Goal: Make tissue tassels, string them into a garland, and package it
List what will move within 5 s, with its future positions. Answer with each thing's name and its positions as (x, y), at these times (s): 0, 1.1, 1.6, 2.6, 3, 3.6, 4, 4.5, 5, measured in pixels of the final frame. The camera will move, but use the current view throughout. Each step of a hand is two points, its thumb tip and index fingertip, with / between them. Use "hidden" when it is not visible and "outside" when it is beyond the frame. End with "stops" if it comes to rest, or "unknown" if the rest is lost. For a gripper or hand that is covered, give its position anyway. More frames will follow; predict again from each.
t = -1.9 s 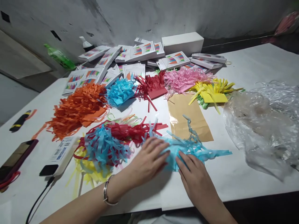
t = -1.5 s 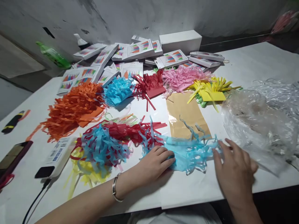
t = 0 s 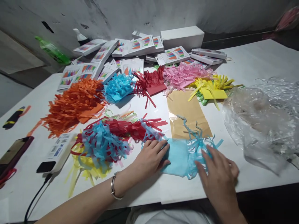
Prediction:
blue fringed tissue tassel: (177, 157) (175, 159) (176, 156) (174, 160) (175, 158) (173, 160) (176, 163) stops
left hand: (169, 159)/(170, 147) (167, 169)/(169, 172) (168, 151)/(163, 155) (166, 162)/(167, 164) (167, 152)/(163, 156) (169, 160)/(170, 163) (166, 161)/(167, 164) (168, 163)/(169, 165) (168, 161)/(169, 164)
right hand: (197, 161)/(199, 152) (187, 170)/(181, 171) (183, 148)/(185, 154) (184, 165)/(180, 167) (185, 154)/(186, 158) (178, 164)/(176, 164) (189, 163)/(186, 166) (183, 164)/(179, 169) (185, 163)/(181, 168)

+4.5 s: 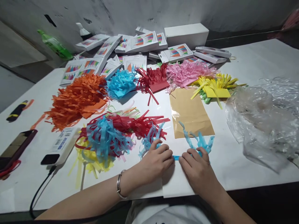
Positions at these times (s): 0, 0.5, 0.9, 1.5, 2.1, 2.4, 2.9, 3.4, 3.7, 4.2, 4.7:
blue fringed tissue tassel: (177, 158) (177, 159) (179, 158) (177, 158) (180, 156) (189, 149) (182, 142) (192, 162) (184, 168) (183, 174) (182, 174)
left hand: (170, 159)/(171, 161) (170, 157)/(171, 160) (171, 155)/(171, 157) (185, 163)/(184, 164) (232, 158)/(226, 157) (260, 130)/(253, 134) (249, 122)/(252, 125) (235, 159)/(223, 153) (193, 171)/(188, 169) (172, 177)/(172, 178) (167, 169)/(169, 173)
right hand: (185, 161)/(181, 165) (187, 159)/(183, 165) (189, 155)/(187, 159) (191, 165)/(185, 161) (227, 156)/(231, 148) (247, 145)/(240, 147) (241, 144)/(228, 146) (236, 164)/(232, 164) (198, 175)/(193, 183) (178, 178)/(179, 192) (175, 174)/(173, 185)

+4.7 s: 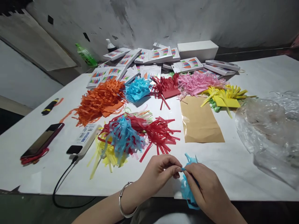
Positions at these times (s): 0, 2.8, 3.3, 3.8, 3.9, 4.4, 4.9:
blue fringed tissue tassel: (188, 182) (142, 140) stops
stack of orange fringed tissue sheets: (100, 101) hidden hidden (224, 147) (225, 150) (238, 165) (234, 166)

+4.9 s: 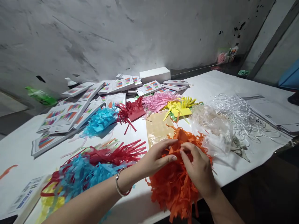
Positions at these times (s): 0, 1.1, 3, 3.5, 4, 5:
stack of orange fringed tissue sheets: (179, 172) (176, 173) (44, 174) (29, 123) (51, 145) (64, 142)
single orange fringed tissue sheet: hidden hidden (145, 141) (160, 137) (149, 141) (151, 157)
left hand: (177, 158)/(178, 142) (170, 149)/(175, 138) outside outside (60, 147)/(61, 149) (136, 133)/(151, 145)
right hand: (183, 152)/(178, 149) (183, 144)/(174, 139) (151, 134)/(152, 133) (172, 129)/(167, 127) (165, 133)/(154, 129) (172, 146)/(161, 137)

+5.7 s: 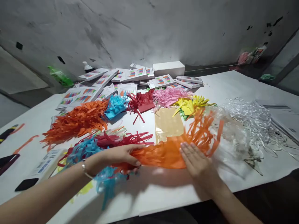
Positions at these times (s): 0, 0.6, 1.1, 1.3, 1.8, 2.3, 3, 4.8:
single orange fringed tissue sheet: (166, 154) (163, 166) (161, 165) (161, 165) (162, 167) (158, 167) (158, 170) (156, 172)
left hand: (141, 166)/(149, 155) (158, 190)/(160, 178) (152, 180)/(156, 180) (151, 175)/(155, 177) (150, 157)/(150, 160) (152, 159)/(153, 153) (148, 164)/(147, 169) (152, 167)/(153, 170)
right hand: (190, 161)/(181, 151) (175, 176)/(176, 155) (169, 181)/(162, 176) (173, 173)/(169, 173) (170, 155)/(173, 159) (166, 163)/(164, 165) (167, 162)/(168, 167) (161, 168)/(161, 174)

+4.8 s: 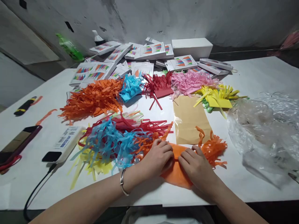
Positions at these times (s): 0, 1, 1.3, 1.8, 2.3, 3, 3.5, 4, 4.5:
single orange fringed tissue sheet: (178, 163) (181, 163) (183, 161) (190, 162) (274, 188) (245, 161) (251, 161) (242, 161) (242, 163)
right hand: (183, 160)/(183, 166) (188, 160)/(185, 165) (187, 153)/(183, 157) outside/(295, 141) outside (264, 160)/(262, 151) (267, 156)/(260, 149) (260, 159)/(246, 157) (266, 171)/(249, 165)

